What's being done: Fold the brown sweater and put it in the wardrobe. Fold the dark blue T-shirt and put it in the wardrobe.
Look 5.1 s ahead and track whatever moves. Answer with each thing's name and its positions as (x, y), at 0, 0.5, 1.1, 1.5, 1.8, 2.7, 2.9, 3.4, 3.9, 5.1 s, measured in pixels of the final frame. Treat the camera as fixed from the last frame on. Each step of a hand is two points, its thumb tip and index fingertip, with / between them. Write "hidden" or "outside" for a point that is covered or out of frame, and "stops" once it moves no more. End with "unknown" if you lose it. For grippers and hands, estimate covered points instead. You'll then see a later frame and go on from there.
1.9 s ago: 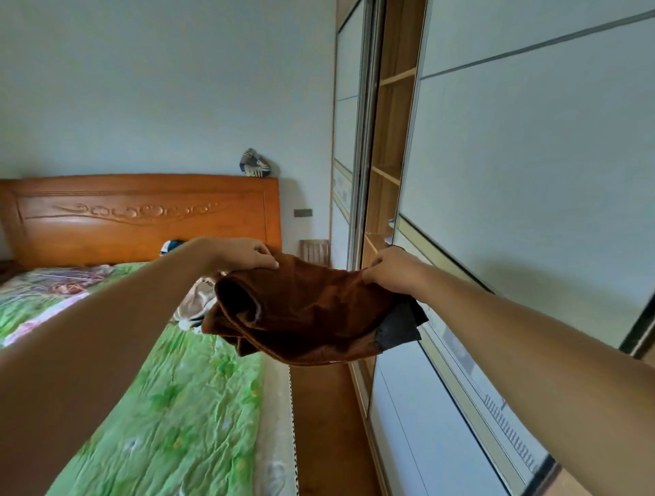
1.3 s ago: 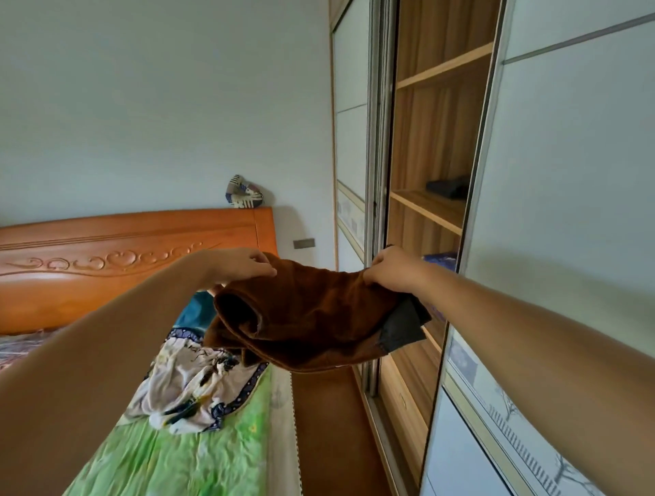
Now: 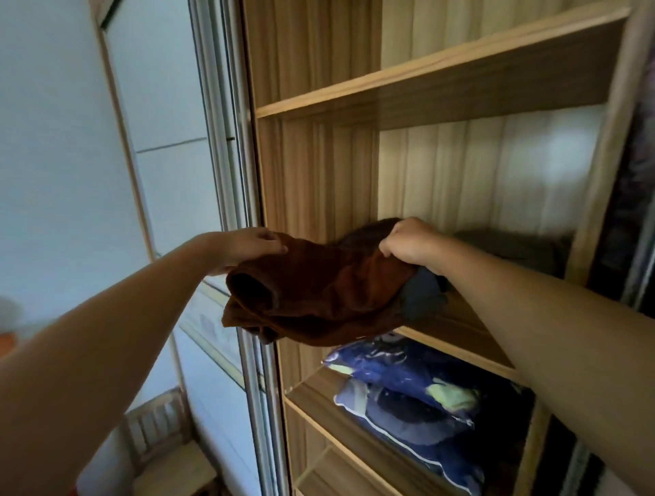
brown sweater: (327, 289) (383, 258) (388, 238) (391, 257) (395, 266) (385, 249) (382, 246) (382, 246) (382, 246) hidden
left hand: (287, 247)/(285, 249) (343, 212)/(344, 210) (355, 221)/(345, 220) (358, 210)/(357, 214) (377, 226)/(375, 222) (360, 230)/(358, 228) (358, 231)/(355, 226) (397, 229)/(401, 223) (443, 284)/(442, 286) unknown
right hand: (385, 254)/(386, 255) (428, 218)/(436, 217) (403, 191)/(394, 188) (388, 206)/(402, 210) (380, 223)/(397, 218) (357, 264)/(373, 232) (356, 261)/(372, 229) (423, 248)/(444, 236) (458, 297)/(482, 304) unknown

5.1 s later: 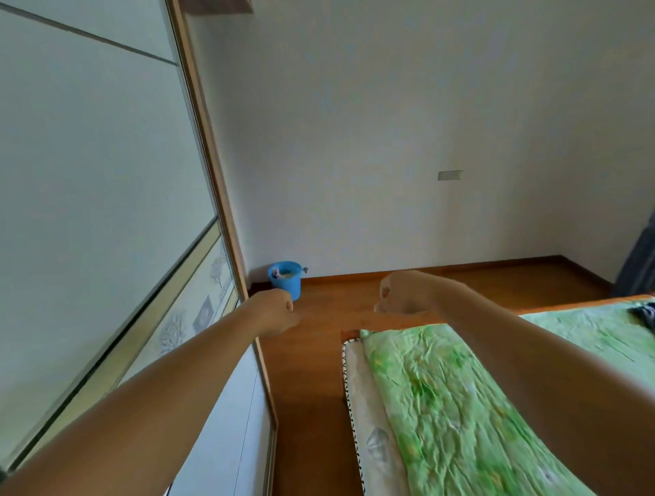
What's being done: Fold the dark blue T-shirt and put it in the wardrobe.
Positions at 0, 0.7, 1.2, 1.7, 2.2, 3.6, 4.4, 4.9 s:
left hand: (297, 316)/(288, 320) (307, 249)/(298, 251) (336, 222)/(333, 225) (349, 209)/(349, 211) (371, 204)/(373, 205) (560, 212)/(562, 211) (646, 262)/(653, 269) (644, 296)/(646, 305)
right hand: (374, 306)/(383, 296) (354, 247)/(360, 248) (371, 226)/(376, 227) (375, 212)/(382, 214) (388, 204)/(394, 209) (569, 226)/(577, 234) (650, 284)/(650, 291) (651, 315)/outside

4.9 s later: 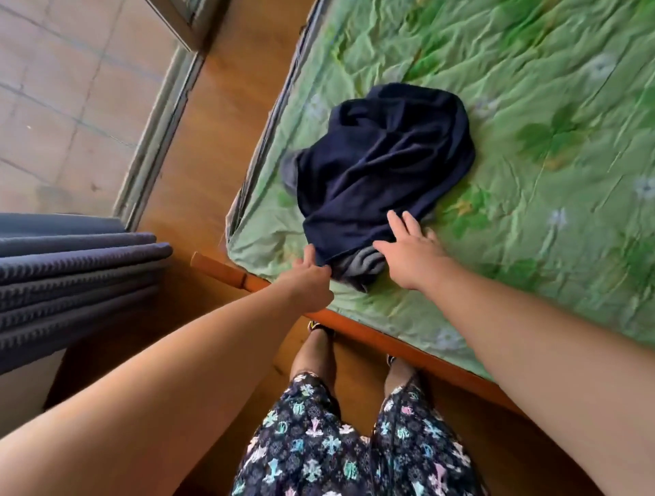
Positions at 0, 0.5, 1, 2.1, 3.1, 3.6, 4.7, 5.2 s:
dark blue and grey T-shirt: (381, 176) (374, 171) (475, 97) hidden hidden hidden hidden hidden
left hand: (320, 289)/(324, 275) (307, 202)/(313, 195) outside unknown
right hand: (401, 257)/(376, 243) (406, 203)/(391, 195) unknown

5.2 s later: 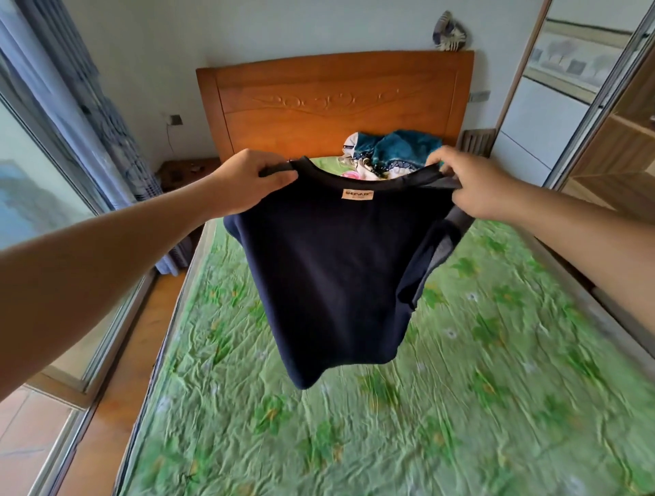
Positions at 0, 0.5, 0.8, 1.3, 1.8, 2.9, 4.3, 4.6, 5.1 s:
dark blue and grey T-shirt: (340, 268) (356, 246) (360, 248) (348, 270) (338, 186) (334, 356) (339, 388) (339, 388) (339, 372)
left hand: (295, 175)/(285, 189) (290, 149)/(283, 155) (286, 135)/(282, 146) (284, 181)/(282, 185) (273, 87)/(273, 85) (311, 459)/(323, 449) (271, 365)/(264, 364) (272, 321)/(270, 315) (268, 308)/(266, 301)
right hand: (461, 191)/(423, 171) (462, 156)/(436, 157) (441, 150)/(447, 156) (425, 180)/(428, 183) (413, 79)/(403, 84) (410, 430)/(403, 433) (371, 327)/(381, 333) (362, 289)/(368, 284) (347, 284)/(349, 273)

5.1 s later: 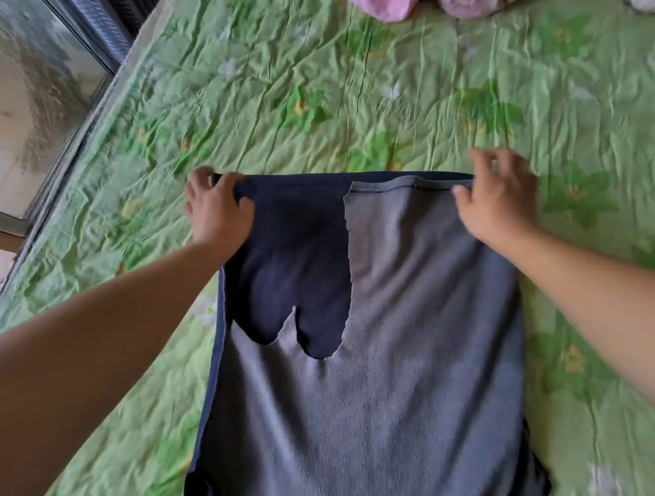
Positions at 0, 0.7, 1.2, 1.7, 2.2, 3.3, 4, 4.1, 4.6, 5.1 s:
dark blue and grey T-shirt: (370, 368) (367, 373) (367, 373) (367, 373) (361, 376) (359, 395) (361, 346) (359, 339) (362, 386) outside
left hand: (244, 203)/(243, 182) (333, 215)/(329, 187) (320, 327)/(314, 283) outside/(195, 472) (191, 447)/(184, 467) outside (228, 350)/(232, 310) (267, 433)/(274, 380) outside/(262, 468) outside
right hand: (456, 187)/(473, 158) (375, 228)/(384, 199) (377, 312)/(389, 269) (524, 486)/outside (527, 492)/(521, 469) outside (441, 364)/(455, 327) (414, 445)/(412, 401) outside/(441, 489) outside

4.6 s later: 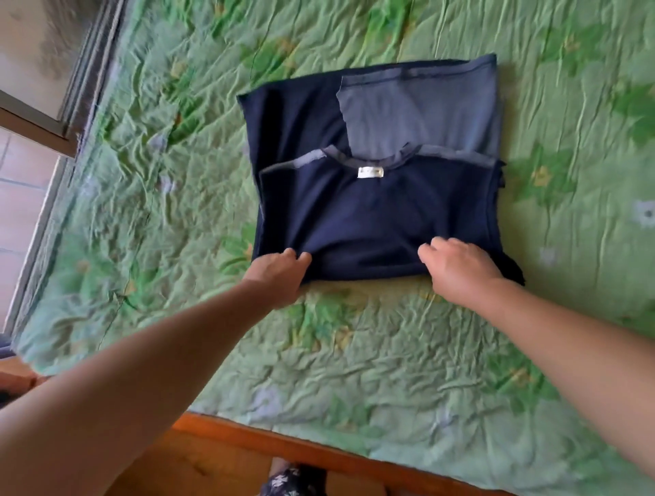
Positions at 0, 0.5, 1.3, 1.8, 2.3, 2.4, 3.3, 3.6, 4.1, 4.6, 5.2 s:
dark blue and grey T-shirt: (377, 189) (377, 298) (370, 259) (368, 254) (368, 254) (368, 254) (340, 279) (350, 279) (426, 252) (444, 256) (436, 240)
left hand: (302, 284)/(301, 259) (312, 334)/(302, 319) (278, 168)/(277, 163) (330, 225)/(323, 191) (299, 306)/(296, 270) (300, 306)/(298, 270) (255, 319)/(254, 319) (266, 327)/(264, 319) (489, 324)/(466, 317) (426, 322)/(398, 286) (330, 263)/(316, 245)
right hand: (445, 267)/(430, 262) (408, 356)/(424, 352) (437, 160)/(451, 154) (382, 222)/(391, 185) (379, 311)/(375, 269) (382, 307)/(377, 266) (263, 207)/(245, 206) (284, 197)/(278, 196) (491, 172)/(463, 167) (469, 187)/(462, 157) (505, 184)/(514, 174)

